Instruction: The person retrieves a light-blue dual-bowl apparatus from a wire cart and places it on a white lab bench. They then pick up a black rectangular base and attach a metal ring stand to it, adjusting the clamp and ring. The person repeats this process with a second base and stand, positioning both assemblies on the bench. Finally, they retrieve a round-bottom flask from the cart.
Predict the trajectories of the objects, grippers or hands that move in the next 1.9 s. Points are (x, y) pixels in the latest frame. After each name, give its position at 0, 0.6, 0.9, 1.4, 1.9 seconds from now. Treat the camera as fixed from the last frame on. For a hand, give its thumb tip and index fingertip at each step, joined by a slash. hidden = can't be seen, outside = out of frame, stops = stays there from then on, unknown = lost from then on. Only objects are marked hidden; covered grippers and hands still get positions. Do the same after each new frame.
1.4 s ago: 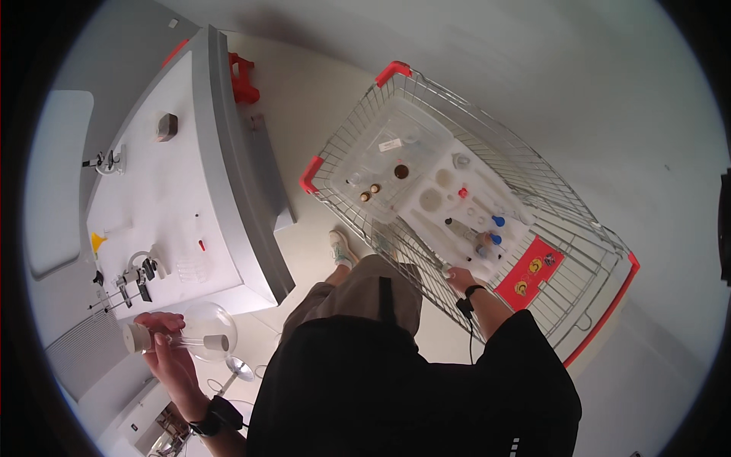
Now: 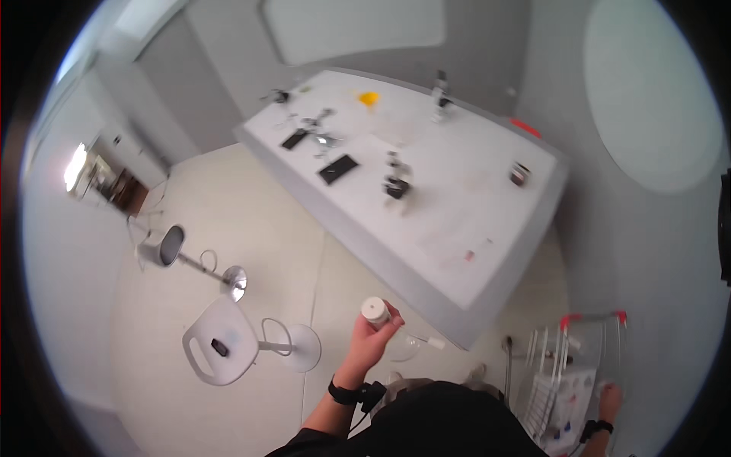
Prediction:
round-bottom glass flask with side arm and white stoppers: (396, 339) (231, 326) (219, 288) (229, 186) (269, 143)
small clear glass beaker: (605, 387) (389, 276) (334, 252) (293, 201) (290, 193)
left hand: (397, 322)/(390, 316) (222, 318)/(219, 314) (207, 278)/(204, 276) (228, 181)/(227, 176) (269, 142)/(270, 136)
right hand: (608, 388)/(609, 388) (398, 279)/(398, 278) (340, 249)/(341, 250) (296, 201)/(297, 202) (289, 195)/(291, 195)

